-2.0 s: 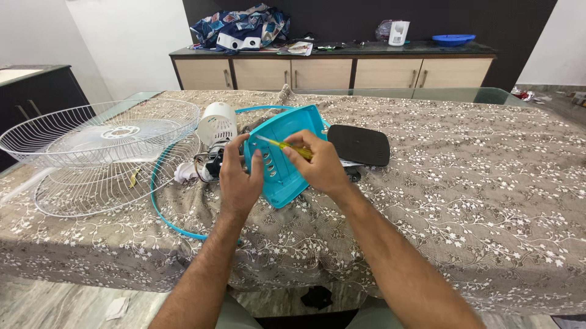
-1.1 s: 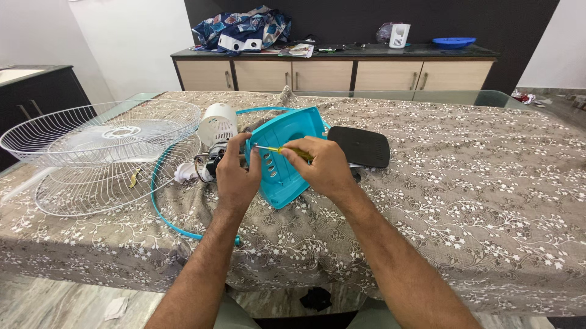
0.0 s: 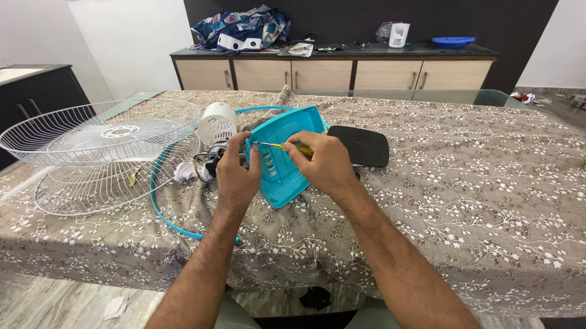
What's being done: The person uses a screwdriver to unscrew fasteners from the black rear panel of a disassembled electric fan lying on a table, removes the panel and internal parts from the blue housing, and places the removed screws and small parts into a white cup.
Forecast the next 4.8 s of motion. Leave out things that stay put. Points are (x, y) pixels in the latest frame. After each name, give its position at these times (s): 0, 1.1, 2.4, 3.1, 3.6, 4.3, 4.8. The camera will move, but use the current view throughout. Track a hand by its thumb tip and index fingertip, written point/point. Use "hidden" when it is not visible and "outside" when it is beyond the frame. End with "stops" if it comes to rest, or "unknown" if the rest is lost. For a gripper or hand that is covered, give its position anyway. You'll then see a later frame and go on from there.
yellow-handled screwdriver: (287, 147) (281, 144) (280, 146) (278, 147) (303, 138) (303, 174) (306, 174)
left hand: (256, 147)/(248, 134) (254, 147)/(249, 130) (254, 147)/(249, 130) (254, 149)/(249, 131) (265, 169)/(247, 154) (253, 168)/(244, 164) (252, 169)/(243, 166)
right hand: (287, 146)/(289, 143) (284, 143)/(296, 144) (281, 147)/(293, 148) (280, 146)/(292, 151) (302, 148)/(304, 146) (300, 186)/(304, 185) (310, 193)/(305, 187)

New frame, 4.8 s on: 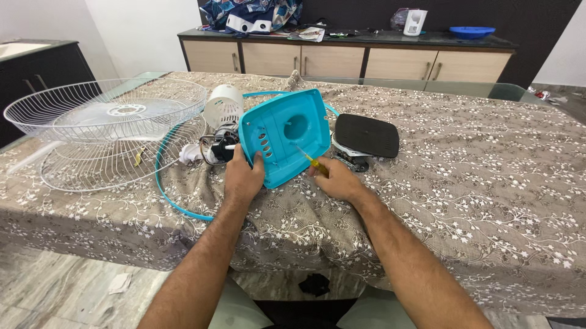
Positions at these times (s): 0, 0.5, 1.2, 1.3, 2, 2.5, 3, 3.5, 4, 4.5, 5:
yellow-handled screwdriver: (313, 162) (304, 177) (278, 169) (278, 168) (279, 168) (289, 161) (304, 178) (305, 178) (303, 179) (301, 180) (298, 181)
left hand: (259, 153)/(250, 150) (260, 154)/(250, 150) (262, 154)/(252, 148) (262, 153)/(252, 146) (275, 181)/(263, 156) (280, 183)/(261, 151) stops
right hand: (317, 180)/(311, 174) (307, 187)/(306, 180) (277, 181)/(279, 179) (275, 180)/(278, 179) (278, 180)/(283, 176) (284, 169)/(284, 170) (309, 184)/(308, 175) (310, 184)/(310, 174) (306, 182)/(310, 180) (301, 182)/(310, 179) (299, 185)/(310, 183)

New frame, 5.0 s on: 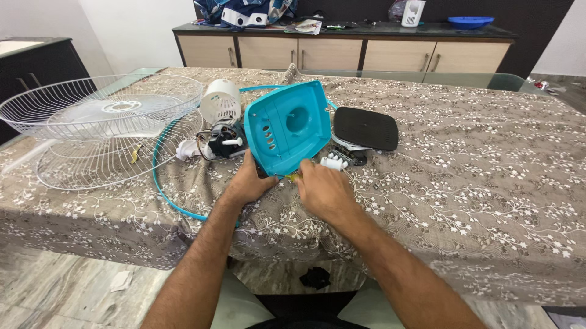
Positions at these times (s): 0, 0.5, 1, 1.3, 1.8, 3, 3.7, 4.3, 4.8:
blue plastic fan base housing: (287, 127) (286, 127) (286, 127) (284, 126) (285, 127) (258, 138) stops
yellow-handled screwdriver: (295, 176) (294, 179) (294, 180) (293, 178) (296, 181) (331, 157) (346, 152) (368, 174) (345, 140)
left hand: (277, 181)/(256, 146) (276, 180)/(254, 146) (276, 181)/(254, 147) (276, 180)/(256, 149) (276, 180)/(255, 148) (215, 142)/(198, 129) (305, 204)/(309, 187) (300, 198)/(304, 185) (297, 179)/(293, 171)
right hand: (295, 180)/(307, 177) (296, 185)/(304, 179) (293, 184)/(302, 177) (294, 181)/(302, 180) (292, 184)/(297, 181) (327, 156)/(330, 158) (338, 159)/(337, 157) (375, 188)/(379, 186) (336, 150)/(339, 149)

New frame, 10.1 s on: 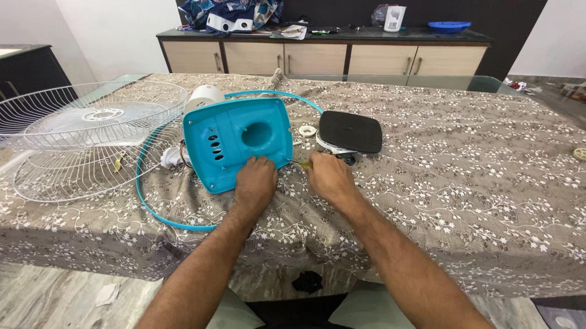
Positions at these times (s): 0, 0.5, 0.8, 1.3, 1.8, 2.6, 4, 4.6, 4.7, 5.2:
left hand: (275, 173)/(270, 172) (275, 173)/(270, 173) (275, 173)/(270, 173) (274, 173)/(270, 173) (274, 174)/(269, 174) (273, 173)/(269, 173) (275, 173)/(270, 173) (278, 174)/(272, 172) (281, 171)/(274, 169) (218, 148)/(198, 145)
right hand: (308, 169)/(313, 167) (305, 168)/(315, 166) (303, 165)/(314, 169) (302, 167)/(311, 165) (301, 168)/(314, 172) (310, 171)/(311, 167) (298, 170)/(309, 166) (296, 172)/(308, 176) (292, 172)/(299, 177) (292, 169)/(306, 175)

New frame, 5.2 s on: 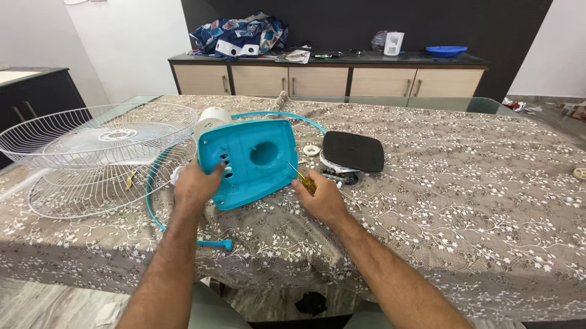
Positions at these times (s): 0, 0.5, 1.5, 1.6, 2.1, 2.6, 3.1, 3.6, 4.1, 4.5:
blue plastic fan base housing: (247, 163) (255, 111) (405, 119) (404, 124) (386, 116) stops
yellow-handled screwdriver: (306, 181) (305, 178) (416, 157) (423, 159) (401, 168) (398, 172) (390, 167) (284, 177) (298, 172) (318, 171)
left hand: (221, 163)/(202, 160) (233, 137)/(230, 138) (338, 229)/(335, 196) (326, 214)/(323, 184) (262, 194)/(254, 176) (259, 191)/(254, 176) (271, 203)/(256, 178) (277, 199)/(264, 173) (279, 202)/(274, 199) (283, 212)/(274, 188)
right hand: (293, 183)/(306, 190) (292, 174)/(294, 168) (398, 149)/(412, 165) (404, 151)/(430, 160) (384, 178)/(406, 166) (387, 181)/(403, 183) (382, 170)/(391, 169) (277, 177)/(278, 177) (289, 173)/(293, 180) (308, 173)/(315, 180)

